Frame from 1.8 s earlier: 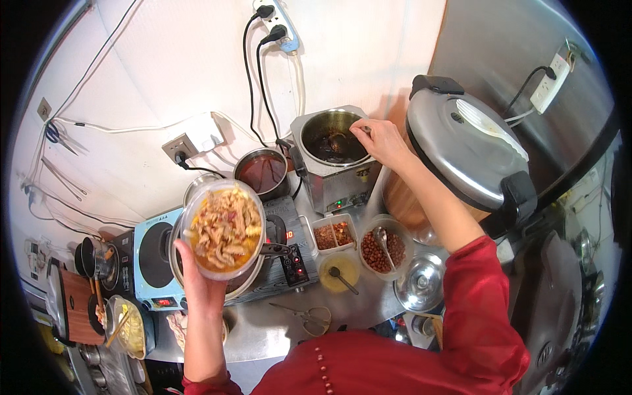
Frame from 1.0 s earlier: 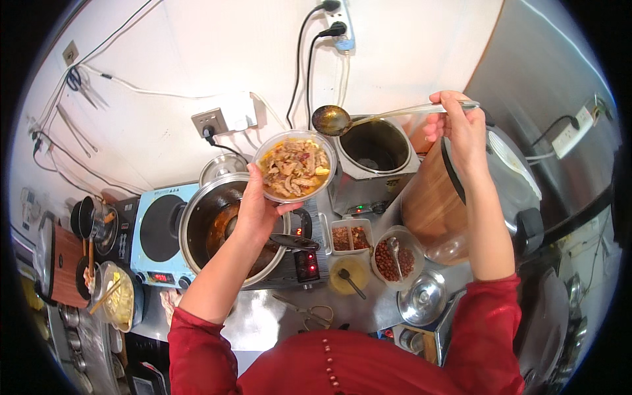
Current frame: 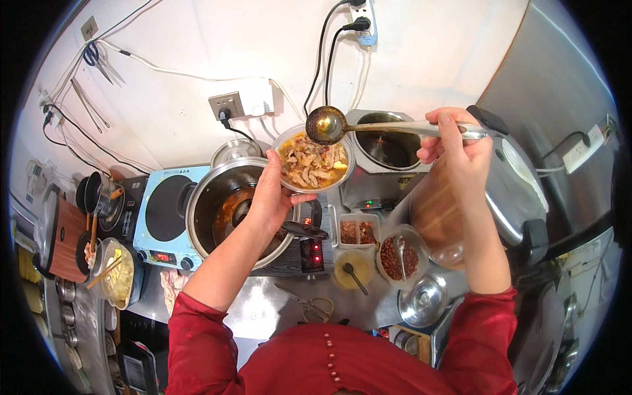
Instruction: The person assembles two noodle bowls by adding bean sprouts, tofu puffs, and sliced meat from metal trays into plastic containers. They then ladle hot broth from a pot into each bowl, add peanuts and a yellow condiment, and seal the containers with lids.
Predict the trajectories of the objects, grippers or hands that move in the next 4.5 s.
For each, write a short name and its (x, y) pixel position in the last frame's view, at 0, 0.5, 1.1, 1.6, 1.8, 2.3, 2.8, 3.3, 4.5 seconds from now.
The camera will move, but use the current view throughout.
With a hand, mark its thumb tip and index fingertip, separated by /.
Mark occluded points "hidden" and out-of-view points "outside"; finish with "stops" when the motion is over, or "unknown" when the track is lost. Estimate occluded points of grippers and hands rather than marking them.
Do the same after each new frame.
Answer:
clear plastic bowl of noodles with sliced meat: (312, 159) (259, 205) (254, 321) (261, 308) stops
clear plastic bowl of noodles with meat chunks: hidden (208, 296) (208, 296) (208, 296) (204, 293) (198, 304) (189, 311) (174, 315) (195, 310)
long steel ladle: (390, 126) (412, 134) (412, 140) (412, 137) (410, 138) (419, 131) (354, 129) (196, 280) (392, 172)
left hand: (270, 148)/(297, 153) (192, 203)/(236, 193) (225, 325)/(236, 318) (209, 309)/(220, 305) (190, 302)/(205, 293) (188, 312)/(200, 299) (173, 316)/(190, 300) (160, 315)/(181, 295) (176, 317)/(188, 307)
right hand: (445, 113)/(431, 117) (443, 132)/(434, 133) (437, 125)/(433, 127) (438, 125)/(431, 129) (430, 126)/(426, 130) (449, 117)/(444, 119) (434, 105)/(422, 101) (222, 258)/(222, 256) (470, 183)/(452, 178)

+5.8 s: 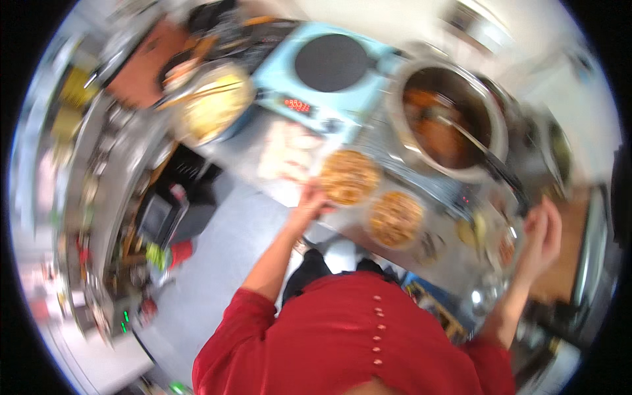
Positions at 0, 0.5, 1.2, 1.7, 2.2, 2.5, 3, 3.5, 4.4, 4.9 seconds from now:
clear plastic bowl of noodles with meat chunks: (349, 177) (320, 175) stops
clear round plastic lid: hidden hidden hidden (61, 196) (55, 206) (72, 209) (145, 231) (284, 246) (339, 169) (320, 174)
clear round plastic lid: hidden hidden hidden (63, 195) (58, 204) (79, 203) (159, 225) (296, 242) (343, 170) (323, 177)
left hand: (322, 192)/(319, 181) (173, 198)/(181, 193) (71, 216)/(66, 211) (63, 201)/(61, 201) (61, 209)/(59, 209) (82, 221)/(77, 218) (143, 220)/(148, 206) (297, 179)/(306, 173) (306, 158)/(315, 148) (297, 169)/(307, 151)
right hand: (541, 212)/(542, 199) (208, 189)/(199, 186) (107, 202)/(104, 202) (106, 224)/(104, 222) (83, 212)/(84, 209) (79, 191)/(83, 186) (166, 227)/(169, 214) (302, 264)/(318, 255) (365, 183)/(374, 175) (347, 188)/(357, 172)

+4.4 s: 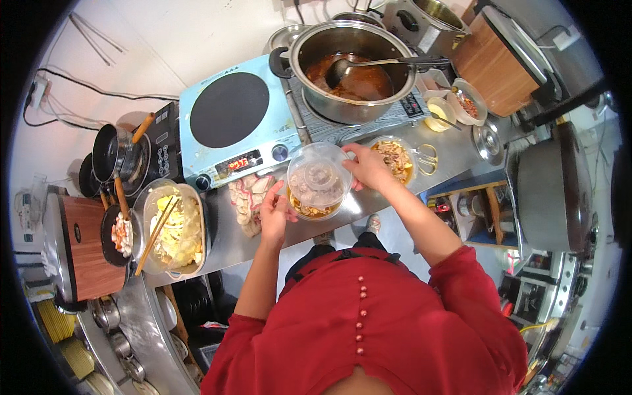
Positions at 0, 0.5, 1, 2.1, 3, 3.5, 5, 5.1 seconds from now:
clear round plastic lid: (320, 175) (310, 193) (305, 190) stops
clear round plastic lid: (320, 175) (311, 194) (304, 191) (387, 170) (393, 164) (388, 162) stops
left hand: (286, 195)/(283, 182) (287, 210)/(279, 190) (275, 204)/(269, 184) (359, 170)/(353, 154) (384, 173)/(371, 147) (306, 203)/(279, 185) (398, 186)/(380, 160) (398, 186)/(379, 160)
right hand: (346, 166)/(344, 155) (336, 183)/(330, 166) (330, 186)/(326, 164) (409, 178)/(405, 160) (386, 164)/(380, 141) (297, 192)/(283, 173) (429, 74)/(440, 78) (429, 74)/(440, 78)

